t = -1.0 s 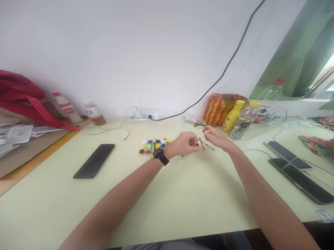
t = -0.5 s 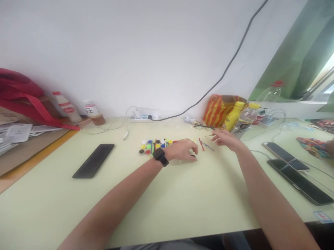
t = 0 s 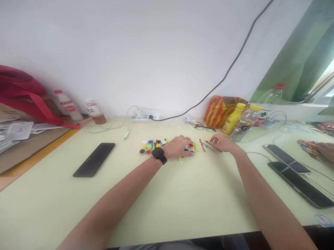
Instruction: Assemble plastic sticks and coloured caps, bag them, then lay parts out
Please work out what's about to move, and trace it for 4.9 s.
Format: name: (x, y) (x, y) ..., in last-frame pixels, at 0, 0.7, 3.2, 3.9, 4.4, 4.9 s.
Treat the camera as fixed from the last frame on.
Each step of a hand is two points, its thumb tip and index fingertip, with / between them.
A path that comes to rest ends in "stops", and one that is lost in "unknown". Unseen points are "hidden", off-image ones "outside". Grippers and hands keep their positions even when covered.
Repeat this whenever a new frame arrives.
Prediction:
black plastic stick: (213, 146) hidden hidden (201, 156) stops
left hand: (195, 155)/(194, 148) (194, 156)/(197, 147) (170, 105)/(172, 128) (192, 120)/(174, 129) (194, 122)/(173, 129) (197, 119)/(180, 131)
right hand: (212, 145)/(211, 143) (196, 147)/(198, 144) (176, 99)/(177, 136) (170, 104)/(174, 107) (173, 106)/(177, 119) (170, 108)/(177, 124)

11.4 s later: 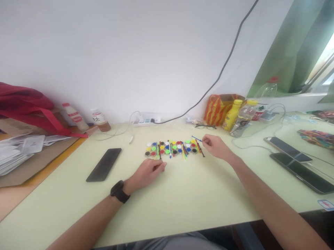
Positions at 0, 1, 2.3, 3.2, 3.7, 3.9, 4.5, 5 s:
blue plastic stick: (198, 140) (204, 147) (181, 168) (173, 167) (175, 166) (176, 166) stops
blue plastic cap: (189, 150) (189, 150) (175, 173) (174, 165) (174, 166) (175, 165) stops
left hand: (165, 163)/(161, 173) (166, 168)/(161, 175) (179, 177)/(178, 173) (177, 169)/(178, 164) (175, 169)/(177, 166) (177, 168)/(178, 165) (177, 166)/(176, 162) (177, 168)/(176, 164)
right hand: (205, 144)/(204, 145) (202, 147)/(201, 149) (184, 165)/(182, 164) (183, 166)/(183, 169) (182, 166)/(182, 169) (182, 164)/(183, 166) (186, 161)/(179, 154) (179, 167)/(183, 164)

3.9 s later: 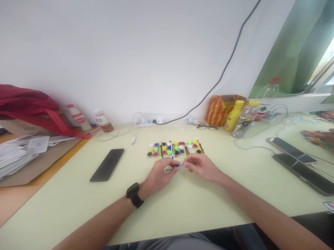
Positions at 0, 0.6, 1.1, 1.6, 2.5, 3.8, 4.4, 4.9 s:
left hand: (179, 168)/(180, 166) (179, 166)/(178, 163) (179, 168)/(178, 165) (176, 163)/(176, 159) (178, 166)/(178, 162) (177, 164)/(175, 160) (179, 168)/(179, 163) (178, 167)/(178, 162)
right hand: (184, 164)/(185, 167) (188, 161)/(181, 155) (181, 167)/(185, 164) (184, 159)/(184, 147) (182, 167)/(181, 158) (187, 155)/(185, 168) (181, 167)/(181, 162) (184, 161)/(194, 173)

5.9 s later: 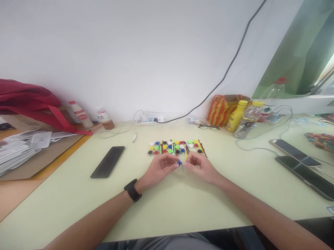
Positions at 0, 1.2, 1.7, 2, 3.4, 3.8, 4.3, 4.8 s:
blue plastic stick: (181, 165) (180, 168) hidden (213, 145) (221, 144) stops
black plastic stick: (204, 151) (204, 151) (204, 151) (204, 151) (204, 151) (207, 151) (208, 145) (209, 148)
left hand: (179, 167)/(178, 162) (179, 168)/(179, 163) (179, 164)/(180, 162) (181, 167)/(180, 168) (181, 169)/(181, 171) stops
right hand: (184, 163)/(190, 167) (181, 169)/(180, 164) (193, 154)/(195, 158) (216, 148)/(219, 152) (207, 150)/(203, 151) (208, 150)/(205, 152) (211, 145)/(210, 146) (211, 149)/(208, 150)

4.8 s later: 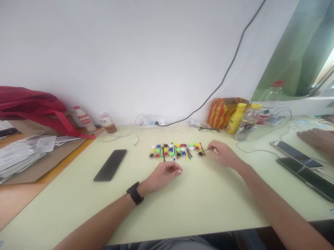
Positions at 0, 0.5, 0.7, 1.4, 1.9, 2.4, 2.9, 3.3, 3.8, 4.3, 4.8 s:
black plastic stick: (208, 150) (208, 152) (205, 158) (186, 173) (177, 167) (177, 169) (178, 171) (185, 171) (183, 166) (183, 164) (179, 161)
black plastic cap: (200, 153) (200, 153) (200, 163) (179, 176) (180, 168) (179, 167) (180, 171) (183, 169) (181, 165) (181, 165) (176, 159)
left hand: (183, 172)/(182, 174) (183, 172)/(182, 175) (183, 172)/(183, 174) (185, 182)/(185, 178) (186, 179)/(186, 167) (183, 172)/(184, 168) (183, 174)/(182, 172) (183, 173)/(182, 168) (181, 168)/(179, 164) (181, 168)/(179, 165) (175, 160)/(177, 157)
right hand: (212, 152)/(209, 152) (211, 154)/(208, 155) (210, 157)/(209, 161) (191, 175)/(190, 178) (187, 166)/(183, 165) (187, 169)/(189, 171) (188, 171)/(190, 174) (189, 163)/(188, 161) (191, 160)/(197, 178) (187, 166)/(190, 168) (190, 159)/(192, 163)

